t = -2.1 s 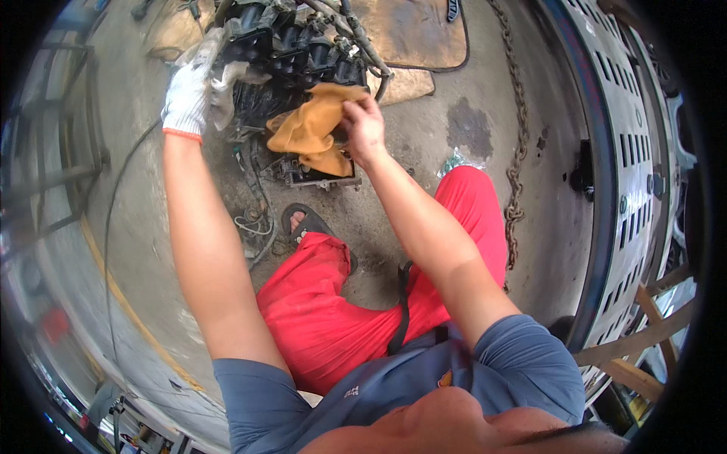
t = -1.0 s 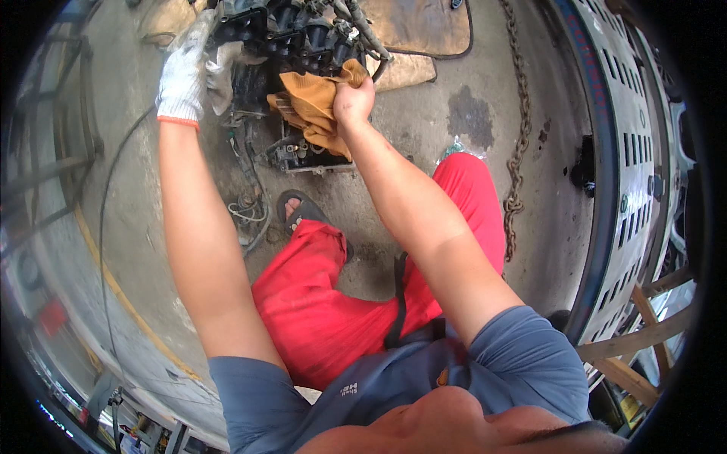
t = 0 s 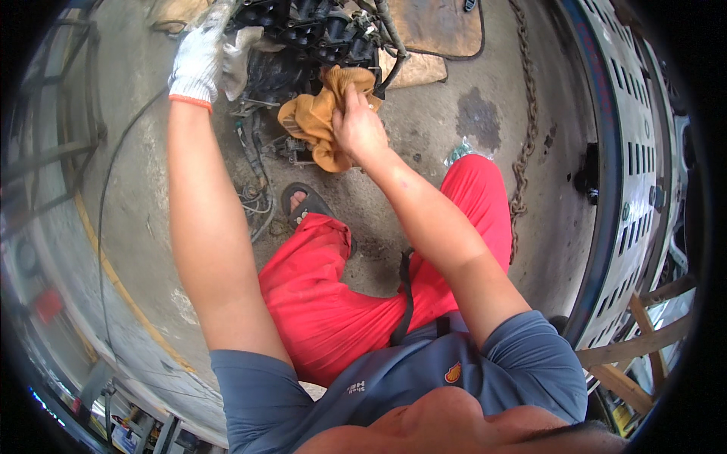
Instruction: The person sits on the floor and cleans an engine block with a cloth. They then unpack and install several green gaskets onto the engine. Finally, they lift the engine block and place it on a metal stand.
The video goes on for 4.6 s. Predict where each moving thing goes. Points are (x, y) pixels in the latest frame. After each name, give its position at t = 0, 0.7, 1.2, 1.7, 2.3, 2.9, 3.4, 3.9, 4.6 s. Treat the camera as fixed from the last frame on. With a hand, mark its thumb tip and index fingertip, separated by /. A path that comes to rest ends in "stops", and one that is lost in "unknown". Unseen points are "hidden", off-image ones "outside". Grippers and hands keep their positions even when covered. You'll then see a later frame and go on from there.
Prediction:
orange cloth: (324, 117) (327, 127) (332, 140) (325, 113) (322, 112) (327, 144) (317, 96) (295, 108) (292, 112)
loose dirty work glove: (237, 61) (239, 61) (246, 59) (244, 57) (245, 60) (258, 55) (258, 52) (251, 56) (254, 56)
left hand: (218, 14)/(223, 5) (219, 17)/(223, 11) (225, 20)/(229, 8) outside outside/(243, 0) (259, 29)/(246, 0) (249, 24)/outside stops
right hand: (337, 112)/(352, 87) (356, 120)/(358, 111) (364, 120)/(353, 111) (350, 96)/(349, 75) (334, 91)/(341, 72) (338, 128)/(337, 132) (334, 58)/(334, 68) (307, 66)/(313, 48) (318, 110)/(329, 88)

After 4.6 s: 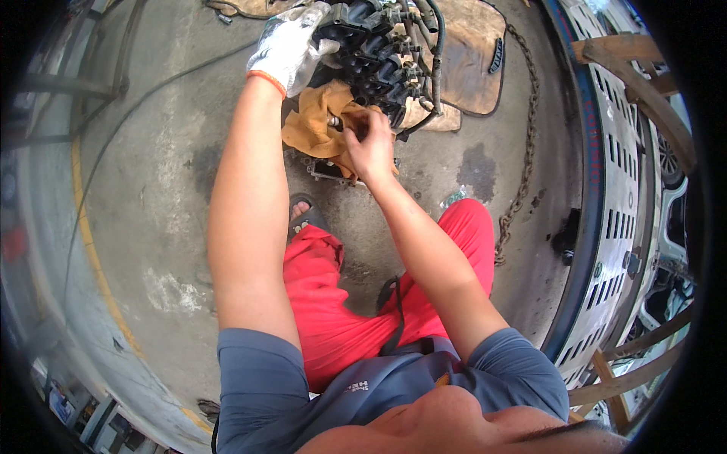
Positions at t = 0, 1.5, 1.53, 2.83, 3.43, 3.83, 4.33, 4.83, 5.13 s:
orange cloth: (324, 125) (365, 148) (364, 149) (374, 114) (376, 133) (367, 112) (348, 114) (368, 125) (370, 120)
loose dirty work glove: (311, 62) (336, 59) (337, 61) (335, 70) stops
left hand: (319, 37)/(320, 8) (339, 15)/(345, 21) (340, 17)/(343, 21) (347, 65)/(337, 17) (347, 28)/(341, 29) (344, 38)/(336, 26) (342, 32)/(338, 29) (342, 26)/(337, 31) (334, 20)/(338, 28)
right hand: (348, 130)/(363, 113) (339, 197)/(353, 192) (337, 195)/(350, 191) (351, 114)/(376, 84) (371, 122)/(377, 110) (350, 108)/(366, 80) (357, 84)/(369, 70) (386, 92)/(389, 89) (359, 91)/(366, 86)

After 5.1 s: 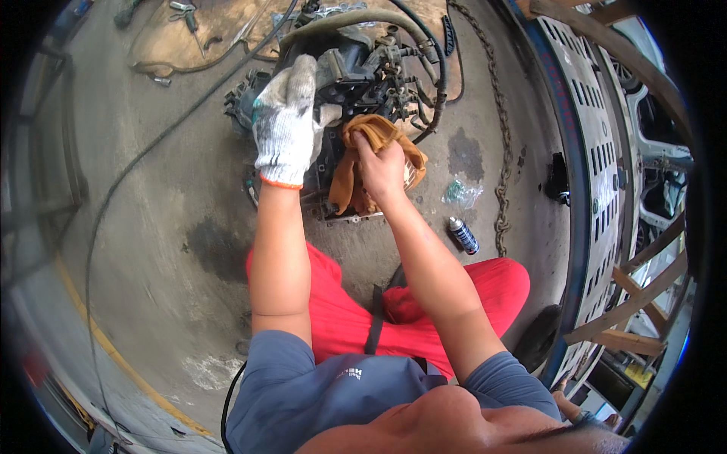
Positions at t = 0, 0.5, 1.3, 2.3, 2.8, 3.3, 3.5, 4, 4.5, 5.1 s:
orange cloth: (373, 159) (374, 167) (375, 171) (385, 185) (378, 178) (388, 183) (401, 212) (388, 249) stops
loose dirty work glove: (324, 123) (313, 131) (305, 134) (302, 134) (304, 134) (303, 133) (299, 133) (297, 169) (390, 245) (413, 219)
clear plastic bag of green gaskets: (460, 192) (460, 192) (460, 192) (460, 192) (460, 192) (460, 192) (460, 192) (460, 192) (477, 197) (433, 175)
left hand: (315, 68)/(315, 73) (304, 63)/(309, 73) (288, 71)/(285, 75) (283, 66)/(283, 63) (291, 65)/(285, 60) (286, 66)/(285, 54) (286, 64)/(285, 56) (268, 110)/(259, 103) (410, 236)/(392, 224) (402, 169)/(422, 171)
right hand: (352, 133)/(355, 124) (382, 157)/(378, 153) (382, 147)/(383, 144) (334, 216)/(334, 216) (374, 140)/(386, 138) (329, 211)/(323, 201) (362, 276)/(346, 272) (462, 203)/(461, 197) (481, 190)/(472, 194) (461, 179)/(448, 175)

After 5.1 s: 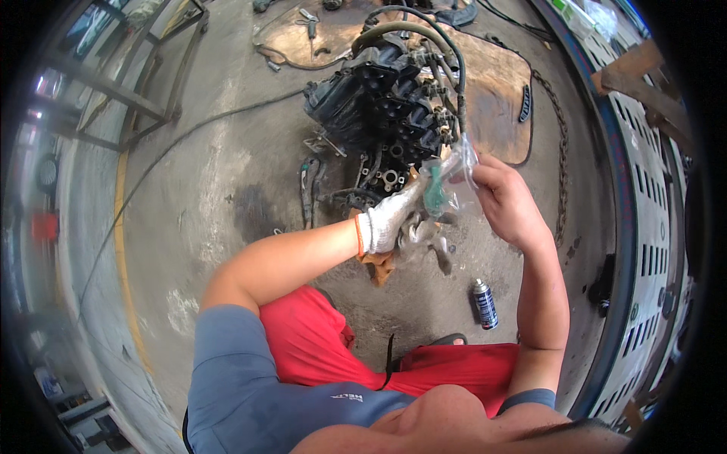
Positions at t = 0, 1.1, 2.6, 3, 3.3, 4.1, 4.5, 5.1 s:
loose dirty work glove: (424, 236) (422, 213) (322, 147) (332, 143) (330, 141) (333, 138) stops
clear plastic bag of green gaskets: (448, 185) (443, 159) (358, 134) (368, 124) (367, 120) (373, 118) stops
green rubber gasket: hidden (499, 165) (378, 80) (376, 77) stops
left hand: (425, 179)/(448, 194) (414, 159)/(426, 156) (372, 95)/(370, 94) (377, 85)/(377, 95) (372, 83)/(377, 78) (377, 78)/(372, 81) (376, 79)/(373, 82) (375, 73)/(377, 76)
right hand: (472, 190)/(459, 182) (510, 155)/(501, 159) (395, 75)/(393, 58) (398, 77)/(403, 62) (404, 78)/(408, 65) (402, 77)/(406, 66) (402, 76)/(408, 67) (396, 76)/(405, 70)

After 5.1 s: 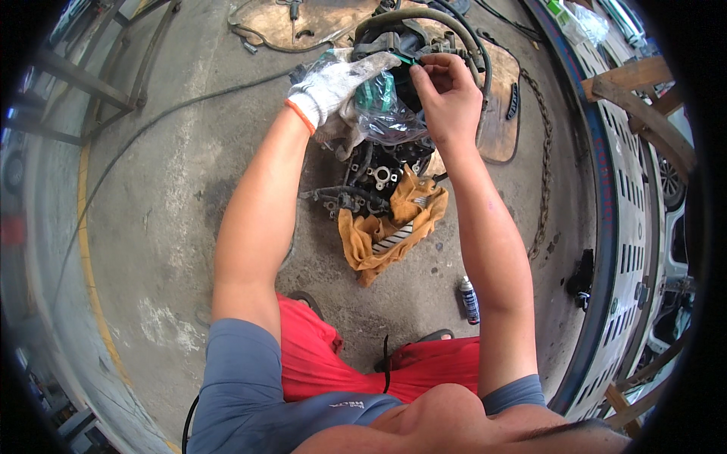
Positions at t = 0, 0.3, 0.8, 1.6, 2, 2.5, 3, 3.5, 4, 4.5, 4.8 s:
loose dirty work glove: (338, 133) (338, 133) (334, 131) (339, 134) (336, 135) (336, 136) (324, 139) (338, 184) (377, 189) (399, 197) (410, 199)
clear plastic bag of green gaskets: (385, 108) (384, 108) (379, 117) (381, 116) (379, 113) (370, 114) (353, 115) (390, 186) (456, 187) (469, 173) (471, 177)
left hand: (390, 62)/(386, 64) (390, 65)/(387, 65) (383, 79)/(385, 76) (383, 86)/(384, 90) (380, 77)/(383, 75) (372, 58)/(357, 78) (350, 71)/(350, 71) (403, 141)/(405, 149) (437, 156)/(438, 165) (461, 153)/(465, 157) (460, 149)/(466, 155)
right hand: (412, 68)/(422, 62) (411, 66)/(421, 61) (410, 74)/(423, 61) (404, 83)/(426, 63) (409, 76)/(423, 64) (406, 68)/(419, 71) (411, 83)/(425, 74) (409, 195)/(413, 173) (493, 163)/(488, 165) (481, 190)/(476, 180) (480, 191)/(478, 176)

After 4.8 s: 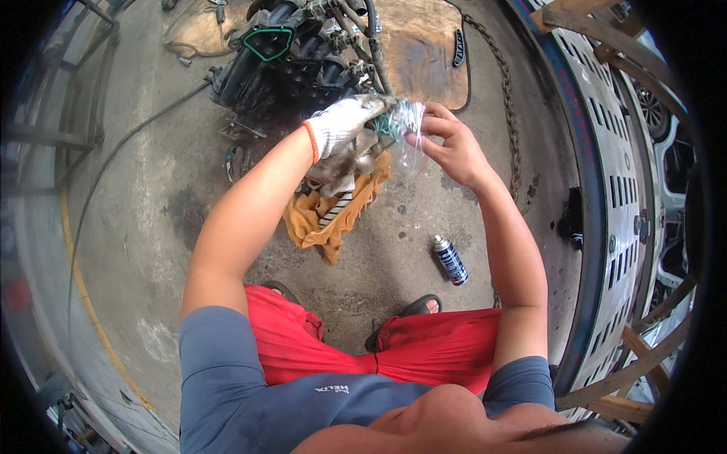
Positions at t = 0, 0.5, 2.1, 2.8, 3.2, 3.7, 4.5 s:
loose dirty work glove: (343, 166) (355, 166) (264, 166) (272, 146) (266, 156) (275, 151) (283, 150)
clear plastic bag of green gaskets: (401, 127) (410, 122) (309, 160) (312, 118) (296, 132) (307, 135) (316, 123)
green rubber gasket: hidden hidden (326, 111) (311, 66) stops
left hand: (384, 102)/(395, 107) (396, 118)/(401, 120) (316, 128)/(306, 139) (296, 76)/(294, 80) (287, 89)/(287, 80) (299, 89)/(297, 86) (298, 73)/(307, 73)
right hand: (411, 139)/(408, 125) (416, 120)/(413, 115) (340, 104)/(338, 91) (326, 66)/(331, 56) (324, 72)/(323, 68) (325, 62)/(334, 56) (324, 64)/(333, 60)

